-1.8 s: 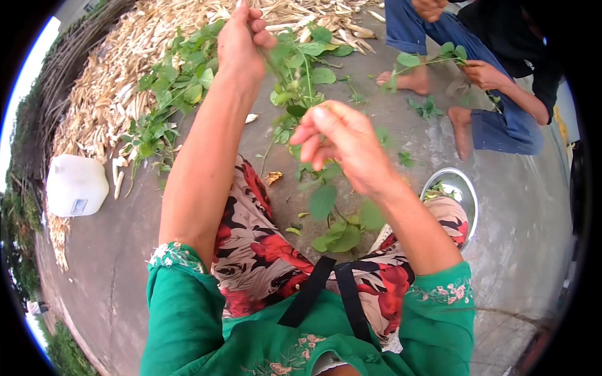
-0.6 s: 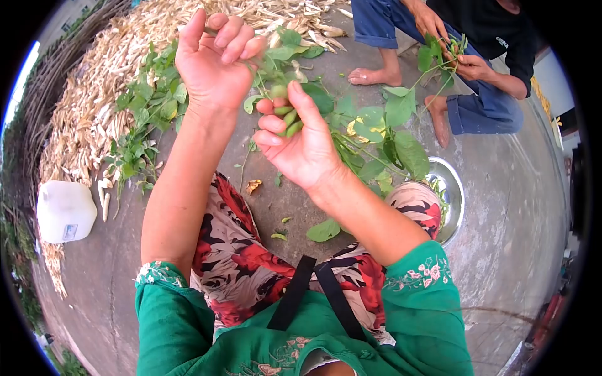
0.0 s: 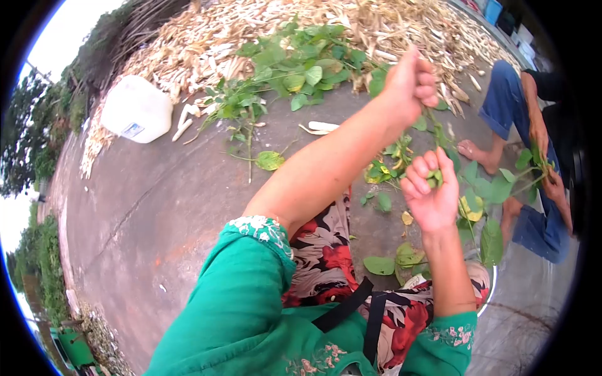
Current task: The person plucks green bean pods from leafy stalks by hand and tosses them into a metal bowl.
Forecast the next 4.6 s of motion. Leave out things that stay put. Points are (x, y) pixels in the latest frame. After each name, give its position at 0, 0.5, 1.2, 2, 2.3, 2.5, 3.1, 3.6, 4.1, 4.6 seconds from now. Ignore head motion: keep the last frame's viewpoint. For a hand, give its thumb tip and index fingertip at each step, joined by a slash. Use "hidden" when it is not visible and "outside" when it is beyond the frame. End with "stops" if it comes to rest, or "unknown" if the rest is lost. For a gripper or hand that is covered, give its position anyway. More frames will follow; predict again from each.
leafy bean stalk with few pods: (463, 193) (427, 142) (324, 24) (287, 80) stops
handful of green bean pods: (434, 178) (378, 224) (369, 221) (366, 280) (510, 294) (507, 293) hidden hidden hidden hidden
left hand: (412, 46)/(422, 68) (332, 29)/(352, 40) outside/(359, 16) (345, 150)/(345, 138) (333, 145)/(335, 133) (333, 134)/(333, 126) (287, 158)/(297, 165) (278, 155)/(294, 162) (277, 157)/(296, 163) (312, 128)/(317, 119)
right hand: (442, 149)/(436, 166) (363, 226)/(355, 230) (360, 234)/(357, 232) (369, 286)/(373, 278) (500, 288)/(504, 279) (499, 293)/(506, 287) (480, 342)/(484, 335) outside unknown

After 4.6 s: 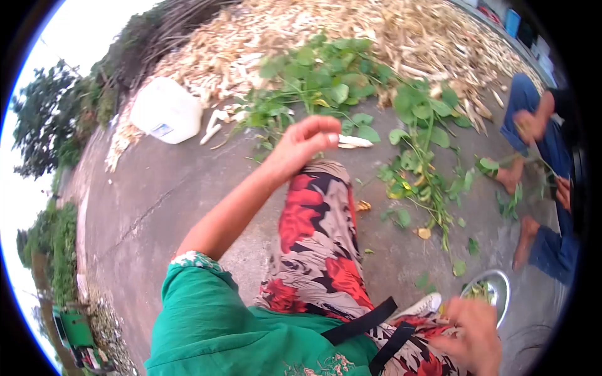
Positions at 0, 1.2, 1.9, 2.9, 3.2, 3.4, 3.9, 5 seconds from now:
leafy bean stalk with many pods: (425, 171) (408, 171) (427, 115) (437, 166) (420, 179) (429, 170) (441, 180) (384, 220)
left hand: (333, 139)/(339, 131) (396, 199)/(404, 189) (445, 161)/(451, 174) (434, 201)/(423, 208) (419, 206)/(416, 201) (428, 215)/(451, 200) (474, 147)/(465, 170) (426, 109)/(434, 148)
right hand: (444, 333)/(455, 309) (411, 227)/(416, 229) (446, 199)/(433, 199) (427, 207)/(412, 213) (432, 205)/(412, 220) (442, 200)/(422, 208) (455, 177)/(431, 193) (430, 202)/(427, 187)

